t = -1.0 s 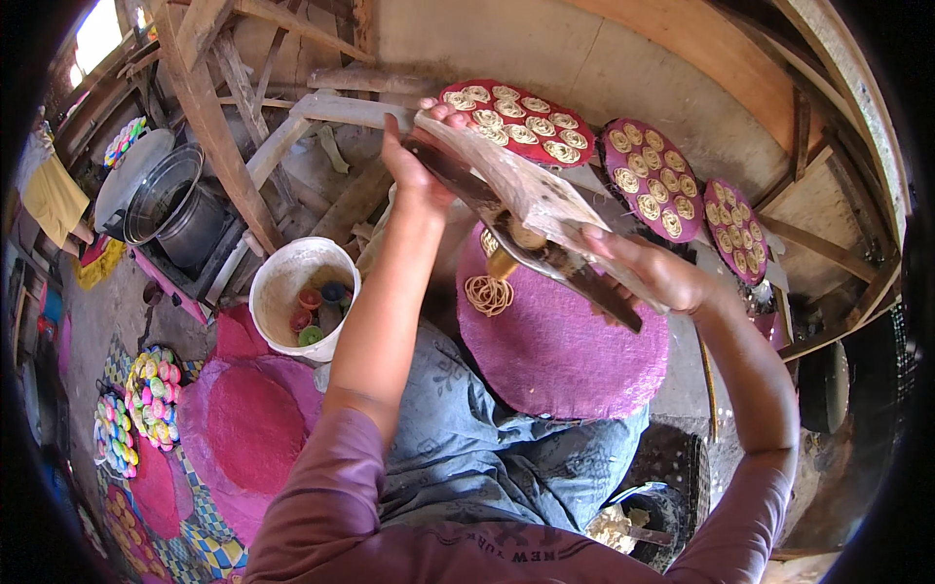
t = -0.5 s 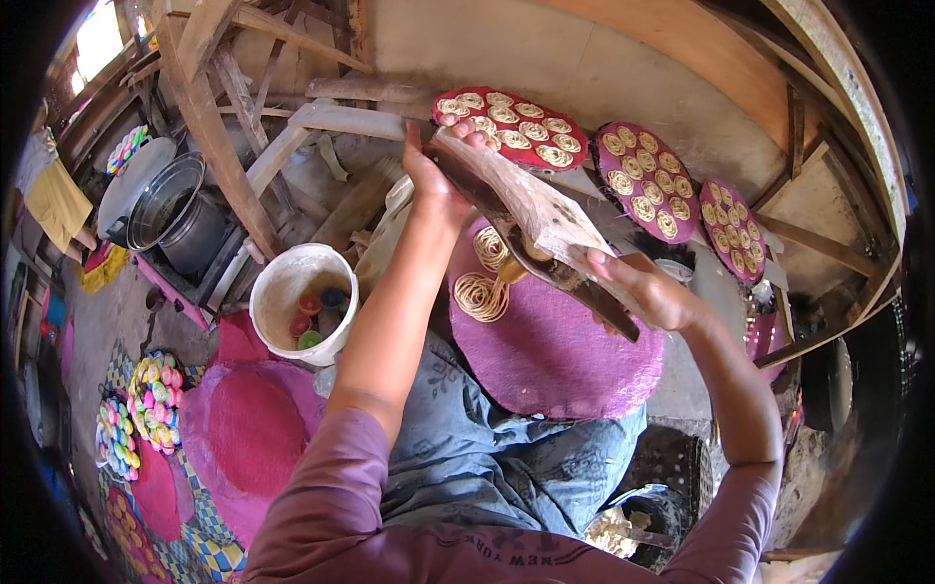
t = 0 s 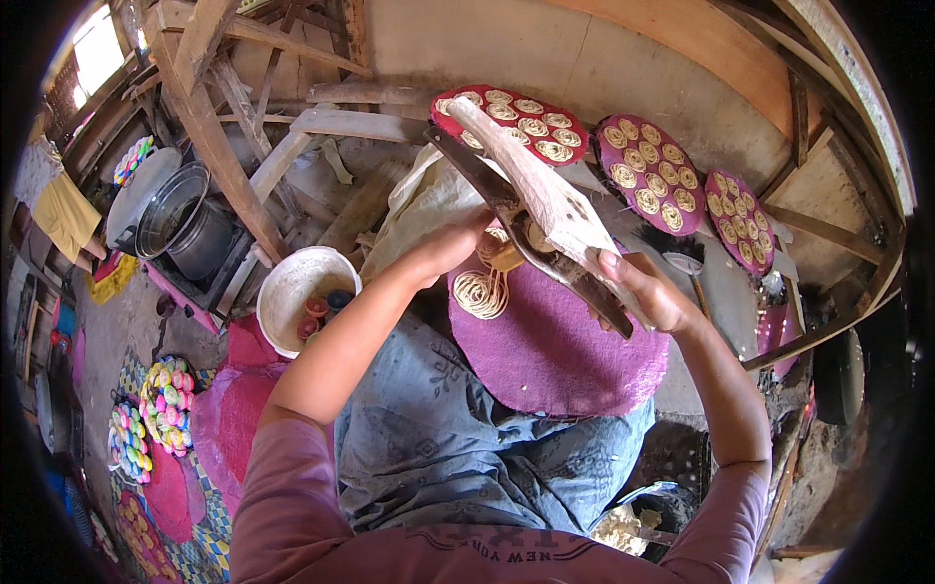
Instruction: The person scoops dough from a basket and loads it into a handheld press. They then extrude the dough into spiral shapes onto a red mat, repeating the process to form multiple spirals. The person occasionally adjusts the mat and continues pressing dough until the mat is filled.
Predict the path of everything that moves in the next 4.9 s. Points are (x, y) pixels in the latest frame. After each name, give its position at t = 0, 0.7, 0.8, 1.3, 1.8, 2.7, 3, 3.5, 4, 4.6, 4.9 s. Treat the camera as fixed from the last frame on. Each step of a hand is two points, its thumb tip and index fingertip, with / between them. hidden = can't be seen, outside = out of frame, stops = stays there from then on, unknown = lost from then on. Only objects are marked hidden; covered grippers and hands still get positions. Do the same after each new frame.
wooden dough press with brass nozzle: (541, 222) (544, 216) (552, 217) (578, 225) (586, 218) (570, 230) (587, 227) (595, 224) (623, 223) (607, 222) (625, 222)
left hand: (493, 210)/(504, 218) (472, 274)/(470, 255) (466, 282)/(458, 262) (454, 250)/(456, 250) (462, 83)/(517, 96) (441, 119)/(477, 128) (481, 114)/(536, 120) (549, 226)/(547, 244) (540, 178)/(544, 169) (512, 118)/(535, 134) (516, 121)/(546, 132)
right hand: (603, 255)/(580, 278) (605, 258)/(586, 283) (615, 263)/(595, 286) (646, 282)/(615, 308) (660, 226)/(618, 277) (628, 240)/(625, 306) (641, 250)/(631, 294) (645, 260)/(629, 291) (674, 265)/(651, 297) (651, 235)/(640, 292) (671, 229)/(665, 289)

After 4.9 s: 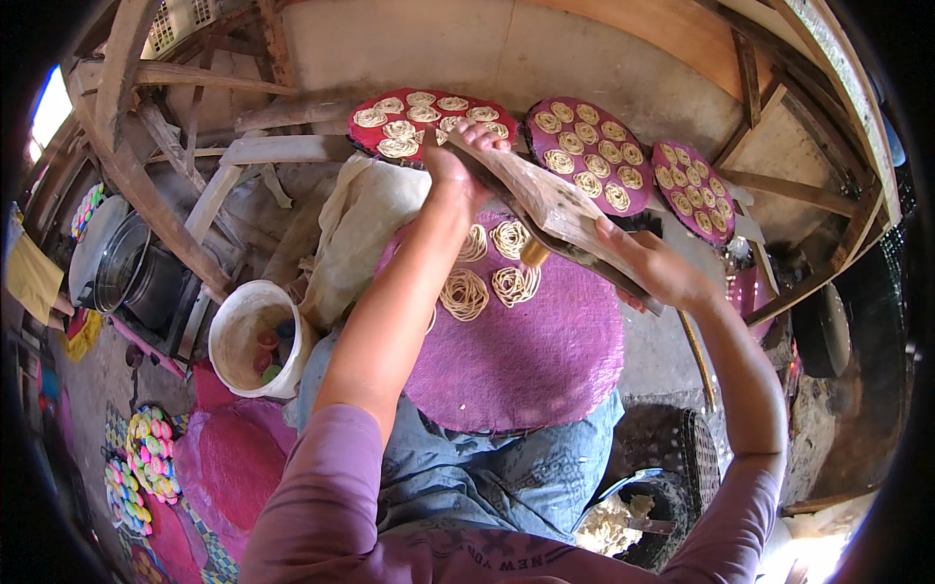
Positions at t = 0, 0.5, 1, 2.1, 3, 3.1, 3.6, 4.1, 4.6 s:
wooden dough press with brass nozzle: (552, 215) (559, 232) (570, 229) (593, 209) (599, 219) (602, 215) (613, 195) (583, 200) (599, 206)
left hand: (427, 123)/(457, 130) (462, 136)/(488, 144) (533, 217)/(539, 241) (476, 97)/(511, 117) (474, 124)/(520, 124) (483, 120)/(530, 122) (560, 170)/(569, 192) (562, 189)/(559, 208) (555, 233)/(543, 228)
right hand: (602, 217)/(607, 281) (610, 243)/(610, 296) (625, 260)/(607, 298) (652, 218)/(631, 279) (644, 227)/(641, 277) (644, 228)/(642, 271) (658, 214)/(643, 260) (628, 220)/(616, 256) (640, 228)/(624, 263)

